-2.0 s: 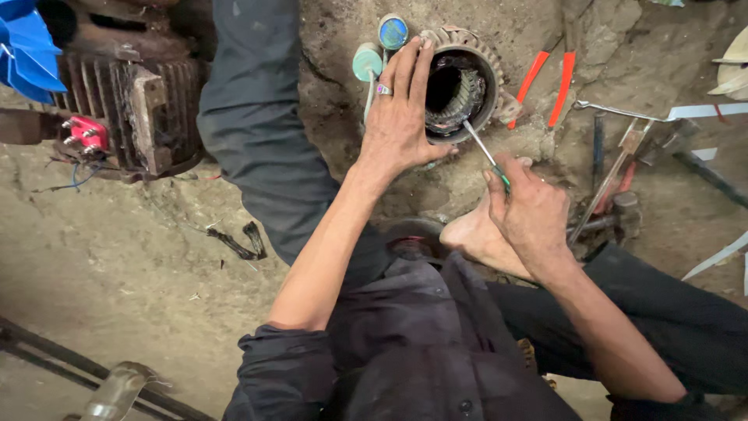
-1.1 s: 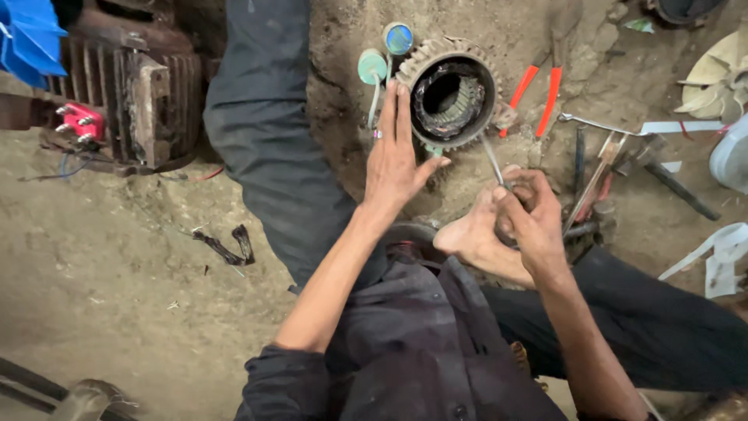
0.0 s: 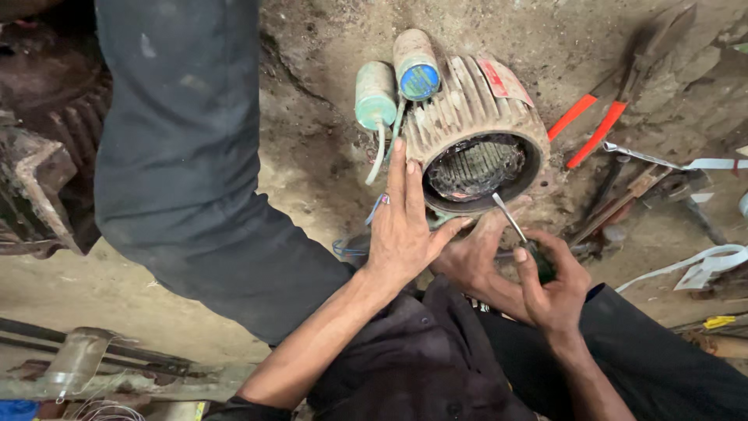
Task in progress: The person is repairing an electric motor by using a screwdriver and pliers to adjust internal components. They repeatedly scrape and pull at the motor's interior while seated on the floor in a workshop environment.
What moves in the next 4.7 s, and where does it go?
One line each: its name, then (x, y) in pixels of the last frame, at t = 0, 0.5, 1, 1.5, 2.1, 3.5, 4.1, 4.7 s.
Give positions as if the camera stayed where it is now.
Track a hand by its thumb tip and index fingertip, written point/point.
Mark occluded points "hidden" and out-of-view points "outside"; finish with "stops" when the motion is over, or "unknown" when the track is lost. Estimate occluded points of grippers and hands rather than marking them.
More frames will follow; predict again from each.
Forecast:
ribbed motor stator housing with two capacitors: (476, 140) (469, 147) (459, 152) (460, 153) (460, 170) (454, 171) (466, 176) (465, 179)
green-handled screwdriver: (525, 241) (518, 247) (493, 224) (492, 225) (480, 245) (490, 264) (519, 236) (521, 269)
left hand: (464, 224)/(407, 161) (458, 221)/(403, 157) (462, 217)/(407, 135) (453, 217)/(423, 133) (450, 224)/(424, 145) (437, 227)/(426, 135) (459, 228)/(430, 140) (449, 138)/(446, 116)
right hand: (521, 251)/(529, 234) (514, 261)/(521, 236) (499, 248)/(499, 222) (482, 238)/(507, 229) (473, 251)/(485, 243) (525, 310)/(504, 248) (637, 243)/(578, 254) (629, 298)/(563, 293)

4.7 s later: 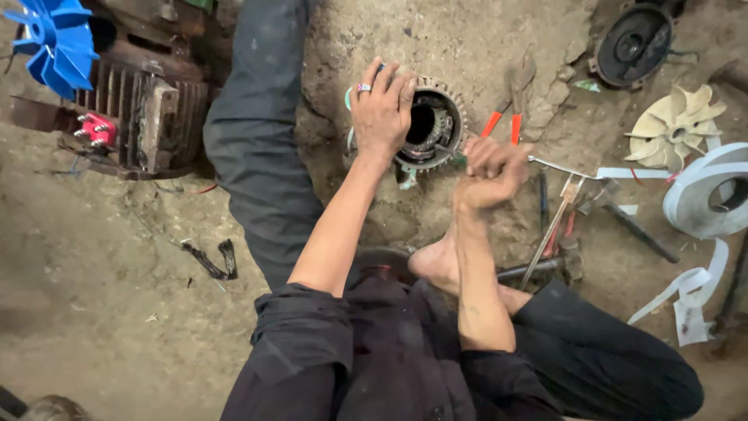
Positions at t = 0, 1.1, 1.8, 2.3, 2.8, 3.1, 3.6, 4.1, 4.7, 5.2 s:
ribbed motor stator housing with two capacitors: (427, 123) (423, 129) (423, 126) (421, 122) (437, 118) (439, 122) (447, 133) (448, 136) (449, 136) (462, 137)
green-handled screwdriver: (465, 157) (465, 171) (456, 163) (469, 160) (484, 157) (485, 178) (492, 205) (497, 221) stops
large hammer with dark handle: (535, 268) (535, 268) (535, 268) (535, 268) (535, 268) (535, 268) (535, 268) (535, 268) (535, 268) (526, 294)
left hand: (412, 87)/(411, 76) (413, 88)/(410, 81) (411, 89)/(407, 81) (411, 98)/(414, 85) (436, 107)/(415, 59) (443, 151)/(415, 73) (454, 153)/(425, 84) (458, 154)/(429, 81) (439, 141)/(431, 80) (435, 166)/(419, 121)
right hand: (534, 156)/(497, 176) (534, 167)/(501, 188) (508, 161)/(478, 183) (447, 123)/(463, 123) (564, 129)/(530, 158) (574, 177)/(536, 193) (575, 185)/(552, 205) (520, 220)/(539, 218) (577, 264)/(597, 282) (536, 225)/(552, 224)

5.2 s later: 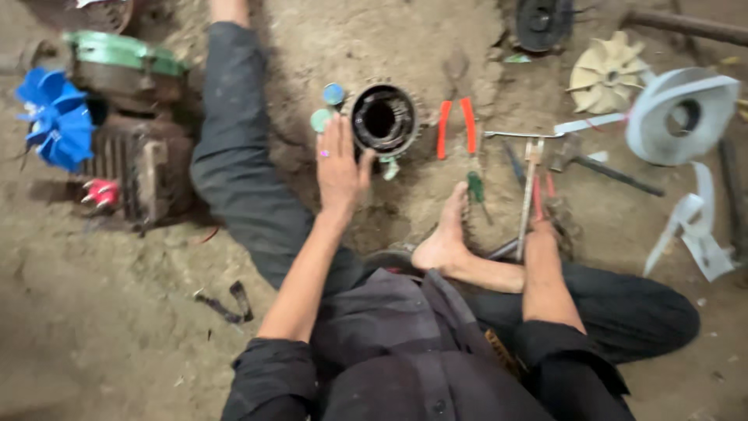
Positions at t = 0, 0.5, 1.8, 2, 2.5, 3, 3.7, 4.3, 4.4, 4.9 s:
ribbed motor stator housing with two capacitors: (383, 119) (371, 123) (365, 124) stops
large hammer with dark handle: (514, 246) (601, 156) (380, 160) (396, 156) (396, 165) (379, 147) (384, 129) (408, 129) (422, 135) (430, 163)
left hand: (372, 152)/(341, 118) (366, 167)/(337, 133) (365, 164)/(311, 131) stops
right hand: (505, 182)/(520, 176) (573, 161)/(584, 153) (385, 152)/(388, 170) (405, 159)/(401, 176) (402, 161)/(401, 178) (384, 140)/(382, 161) (387, 127)/(380, 146) (411, 129)/(407, 153) (424, 143)/(416, 162) (424, 153)/(415, 168)

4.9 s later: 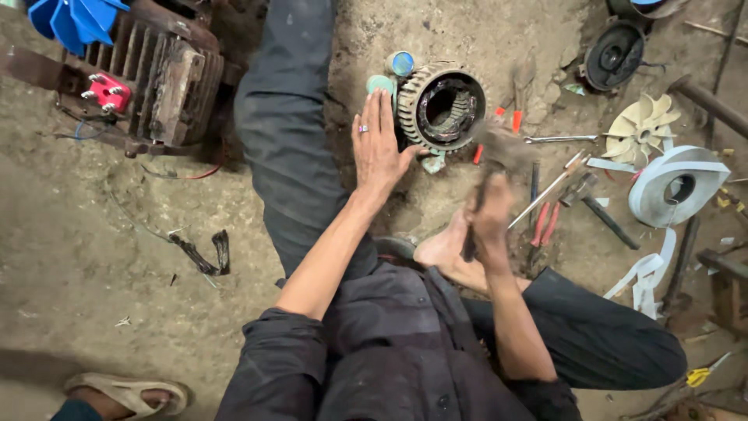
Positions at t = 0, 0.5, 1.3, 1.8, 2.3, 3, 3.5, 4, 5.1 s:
ribbed motor stator housing with two capacitors: (442, 106) (449, 121) (460, 130) (461, 124) (458, 76) (464, 64) (464, 68) (467, 80) (458, 94)
green-handled screwdriver: (498, 210) (498, 210) (527, 223) (592, 198) (507, 88) (475, 74) (478, 109) (481, 133) (540, 93)
large hammer with dark handle: (494, 175) (550, 193) (568, 186) stops
left hand: (423, 151)/(383, 91) (438, 143)/(410, 90) (446, 143)/(452, 83) (446, 142)/(440, 82) (416, 101)/(425, 60) (421, 96)/(435, 67) (430, 114)/(449, 84) (430, 125)/(451, 98) (465, 128)/(460, 112)
right hand: (503, 170)/(480, 177) (550, 194)/(533, 211) (501, 209)/(523, 202) (570, 204)/(582, 186) (519, 141)/(527, 130) (477, 144)/(484, 129) (481, 161)/(482, 147) (475, 168)/(486, 168) (596, 173)/(558, 186)

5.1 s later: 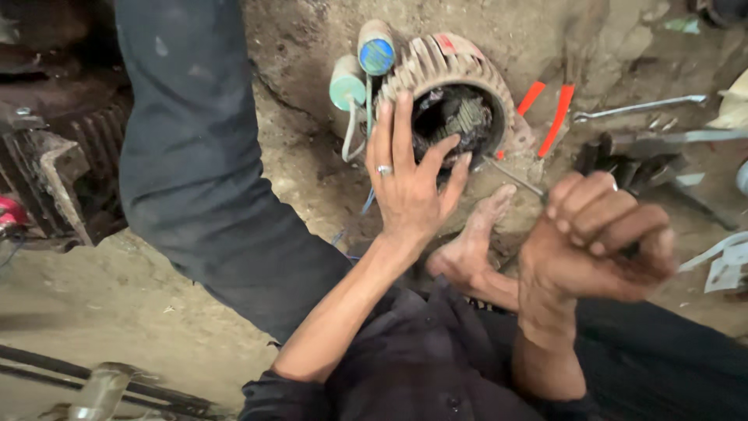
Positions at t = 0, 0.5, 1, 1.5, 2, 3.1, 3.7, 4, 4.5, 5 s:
ribbed motor stator housing with two capacitors: (448, 108) (452, 124) (444, 117) (458, 129) (460, 126) (449, 121) (459, 117) (460, 125) (454, 122) (430, 140)
green-handled screwdriver: (540, 194) (511, 219) (506, 219) (485, 204) (483, 195) (497, 191) (508, 161) (529, 155) (511, 199) hidden
left hand: (462, 154)/(451, 135) (463, 163)/(447, 154) (449, 147)/(440, 136) (454, 143)/(440, 132) (456, 142)/(442, 127) (461, 152)/(449, 137) (465, 156)/(458, 141) (468, 156)/(462, 141) (427, 144)/(430, 113) (402, 101)/(392, 73)
right hand: (676, 239)/(607, 250) (522, 245)/(535, 232) (509, 248)/(533, 239) (486, 223)/(503, 227) (482, 222)/(489, 222) (488, 195)/(507, 175) (503, 173)/(523, 157) (516, 169)/(537, 142) (519, 209)/(534, 200) (453, 2)/(436, 30)

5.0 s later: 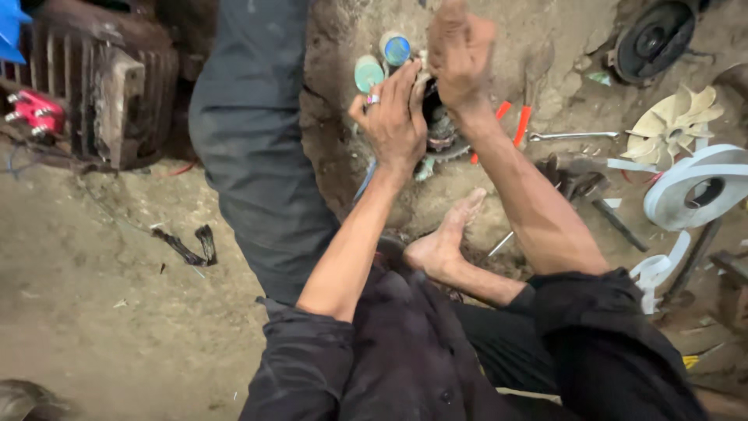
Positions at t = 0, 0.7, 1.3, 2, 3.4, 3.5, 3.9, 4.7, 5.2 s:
ribbed motor stator housing with two capacitors: (438, 117) (445, 103) (440, 103) (448, 106) (454, 99) (450, 111) (462, 105) (443, 103) (445, 99)
green-handled screwdriver: hidden hidden hidden (469, 76) (477, 129) (477, 132) (483, 130) (496, 124) (492, 137)
left hand: (420, 81)/(415, 58) (410, 98)/(422, 75) (423, 103)/(431, 88) (427, 70)/(426, 44) (419, 84)/(425, 61) (422, 94)/(428, 68) (428, 123)/(443, 96) (411, 95)/(410, 65) (413, 98)/(415, 67)
right hand: (470, 8)/(452, 30) (488, 23)/(481, 66) outside/(490, 26) outside/(489, 16) (440, 104)/(427, 120) (552, 104)/(523, 133) (413, 143)/(408, 151) (582, 53)/(550, 112) (566, 90)/(538, 130)

